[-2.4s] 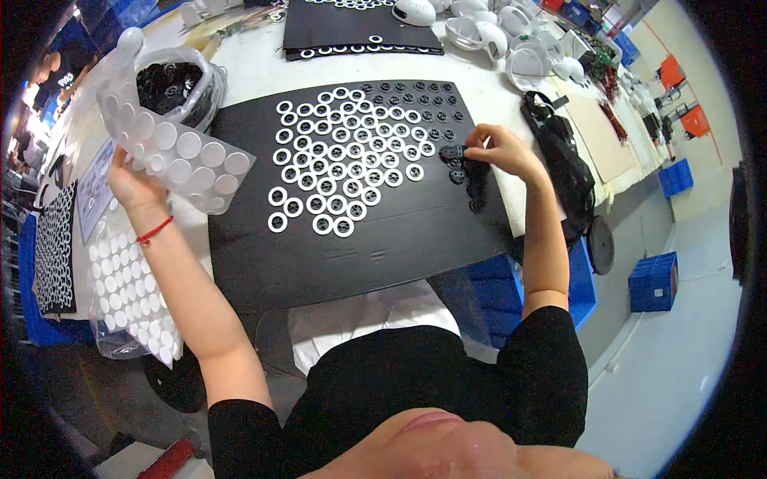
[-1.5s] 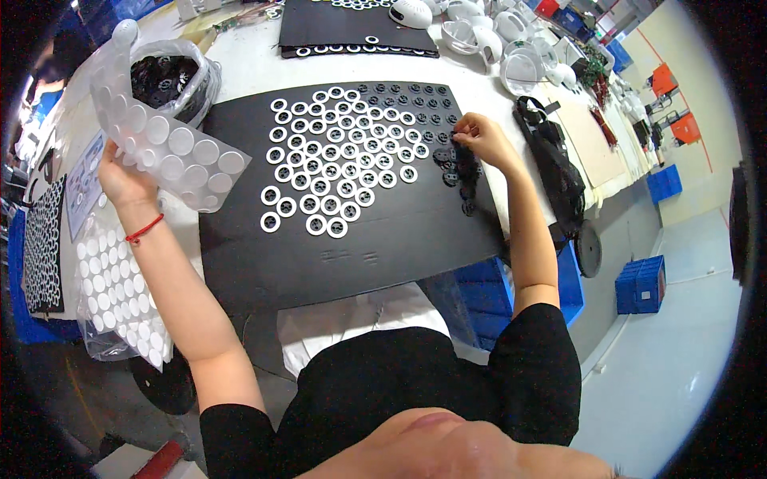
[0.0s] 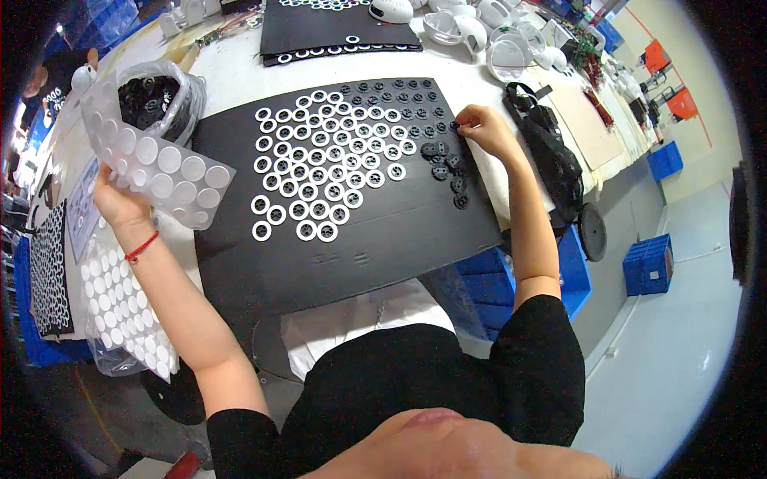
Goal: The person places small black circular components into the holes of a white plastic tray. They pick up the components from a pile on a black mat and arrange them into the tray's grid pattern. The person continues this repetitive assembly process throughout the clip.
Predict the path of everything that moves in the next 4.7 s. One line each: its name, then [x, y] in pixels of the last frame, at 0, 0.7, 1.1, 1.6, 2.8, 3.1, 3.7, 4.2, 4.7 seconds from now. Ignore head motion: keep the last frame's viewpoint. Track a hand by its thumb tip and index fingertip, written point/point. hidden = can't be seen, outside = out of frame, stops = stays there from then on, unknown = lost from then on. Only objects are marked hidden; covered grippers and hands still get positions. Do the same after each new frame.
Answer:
right hand: [461, 131]/[459, 124] [435, 155]/[433, 142] [437, 147]/[434, 133] [455, 147]/[450, 135] [447, 143]/[443, 139] [448, 147]/[446, 143] [441, 168]/[444, 158] [437, 176]/[438, 165] [464, 140]/[465, 133]

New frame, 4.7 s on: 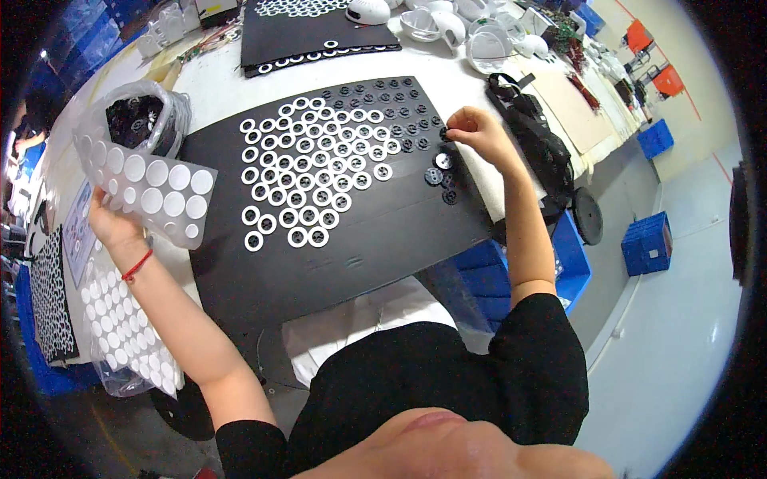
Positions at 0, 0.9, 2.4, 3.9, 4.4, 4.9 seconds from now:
translucent sheet of white round stickers: [133, 178] [149, 193] [135, 183] [132, 184] [135, 181] [137, 180]
left hand: [98, 185]/[108, 169] [102, 192]/[108, 185] [100, 184]/[108, 167] stops
right hand: [448, 135]/[448, 128] [441, 156]/[444, 151] [457, 145]/[452, 136] [417, 156]/[408, 142] [418, 160]/[409, 146] [409, 154]/[407, 142]

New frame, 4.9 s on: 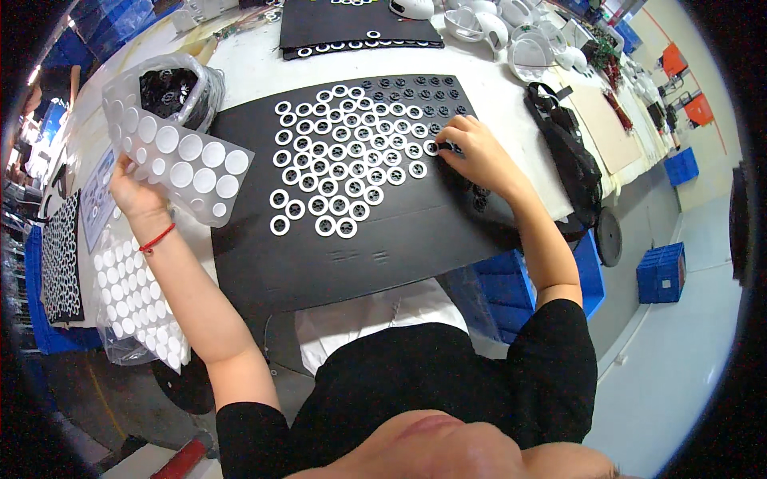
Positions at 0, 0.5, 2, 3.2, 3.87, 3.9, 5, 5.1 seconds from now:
small black plastic disc: [474, 163] [474, 163] [474, 163] [474, 163] [474, 163] [474, 163] [453, 162] [451, 162]
right hand: [445, 154]/[444, 142] [447, 155]/[442, 143] [451, 143]/[448, 137] [503, 143]/[491, 134] [496, 147]/[487, 139] [495, 146]/[486, 138] [465, 165]/[459, 149] [466, 166]/[460, 152]

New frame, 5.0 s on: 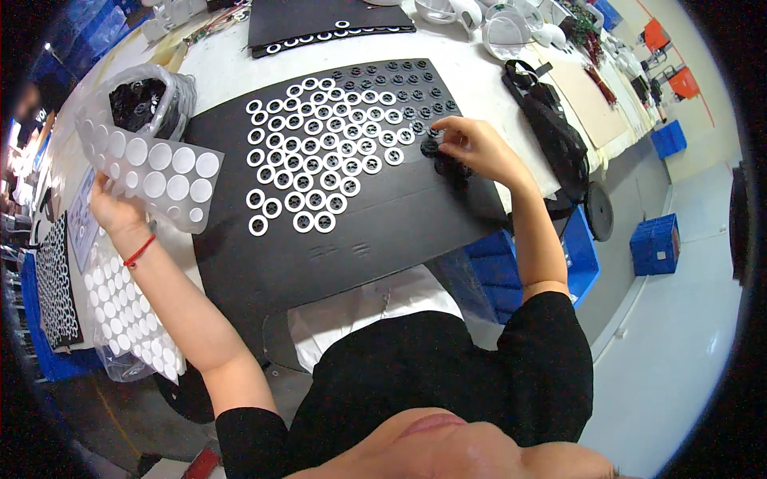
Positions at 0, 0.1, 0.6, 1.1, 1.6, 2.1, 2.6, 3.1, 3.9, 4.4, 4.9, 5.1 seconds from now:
small black plastic disc: [442, 166] [442, 166] [442, 166] [441, 152] [441, 145] stops
small black plastic disc: [462, 170] [462, 170] [462, 170] [462, 170] [462, 170] [462, 170] [462, 170] [462, 170] [464, 169] [468, 168] [471, 146] [471, 145]
right hand: [443, 148]/[436, 132] [444, 149]/[438, 135] [450, 139]/[447, 127] [452, 153]/[446, 141] [450, 148]/[446, 139] [456, 144]/[452, 131] [476, 159]/[467, 147] [462, 145]/[456, 136] [470, 165]/[469, 157] [472, 178]/[472, 163] [483, 150]/[479, 142] [481, 152]/[479, 146]

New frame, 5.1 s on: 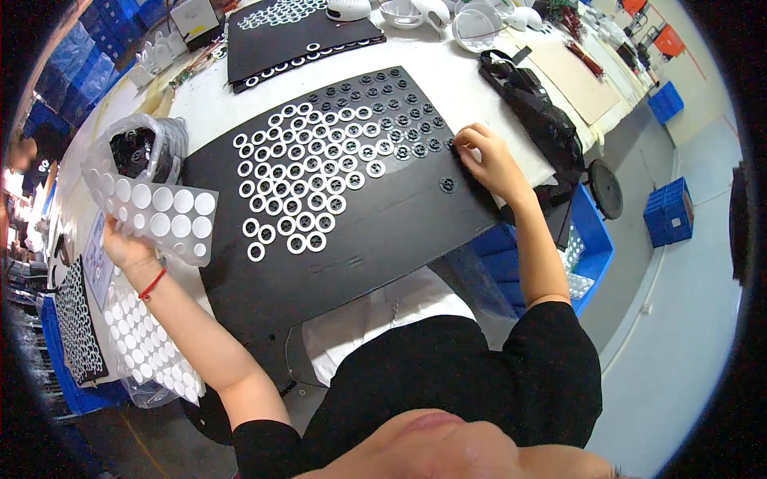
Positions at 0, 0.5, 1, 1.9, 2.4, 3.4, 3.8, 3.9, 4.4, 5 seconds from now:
translucent sheet of white round stickers: [141, 207] [137, 208] [140, 206] [190, 185] [118, 246] [122, 232] [113, 235] [123, 222] [141, 191] [110, 239]
small black plastic disc: [447, 186] [447, 186] [415, 178] [383, 174] [383, 174] hidden hidden hidden hidden hidden
left hand: [112, 211]/[118, 193] [109, 212]/[115, 195] [109, 211]/[115, 194] [130, 176]/[138, 159] [89, 216]/[86, 193] [91, 232]/[83, 207] [90, 240]/[81, 212] [93, 233]/[84, 208] [100, 199]/[100, 176] [91, 231]/[86, 211]
right hand: [465, 149]/[462, 144] [469, 134]/[471, 128] [425, 185]/[418, 172] [385, 149]/[378, 140] [318, 125]/[319, 119] [135, 162]/[126, 146] [123, 154]/[121, 134] [135, 153]/[122, 135] [143, 128]/[135, 108] [117, 167]/[121, 149]

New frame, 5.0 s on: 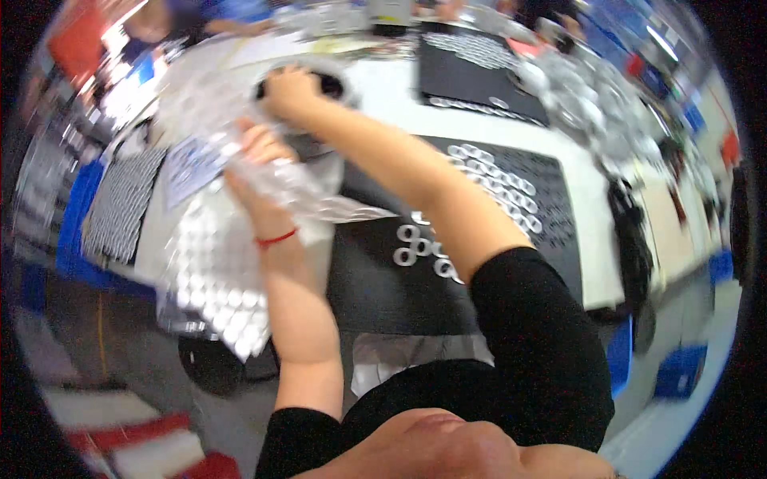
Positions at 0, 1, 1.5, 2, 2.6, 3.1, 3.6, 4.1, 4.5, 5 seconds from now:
translucent sheet of white round stickers: [252, 162] [251, 154] [230, 167] [239, 164] [214, 180] [213, 186] [217, 194] [215, 182] [212, 185] [223, 178]
handful of black plastic discs: hidden [309, 44] [380, 164] [360, 173] [377, 180] stops
left hand: [231, 140]/[240, 116] [232, 141]/[239, 121] [214, 148]/[221, 126] [218, 147]/[225, 123] [197, 161]/[197, 146] [192, 163]/[193, 149] [191, 164]/[188, 152] [191, 166]/[192, 147] [186, 170]/[190, 151] [195, 168]/[197, 149]
right hand: [269, 96]/[280, 82] [286, 41]/[303, 46] [353, 175]/[369, 170] [374, 178]/[360, 156] [345, 158]/[360, 137] [339, 142]/[337, 118] [342, 168]/[342, 155] [365, 134]/[361, 127] [343, 157]/[343, 151] [333, 190]/[330, 184]

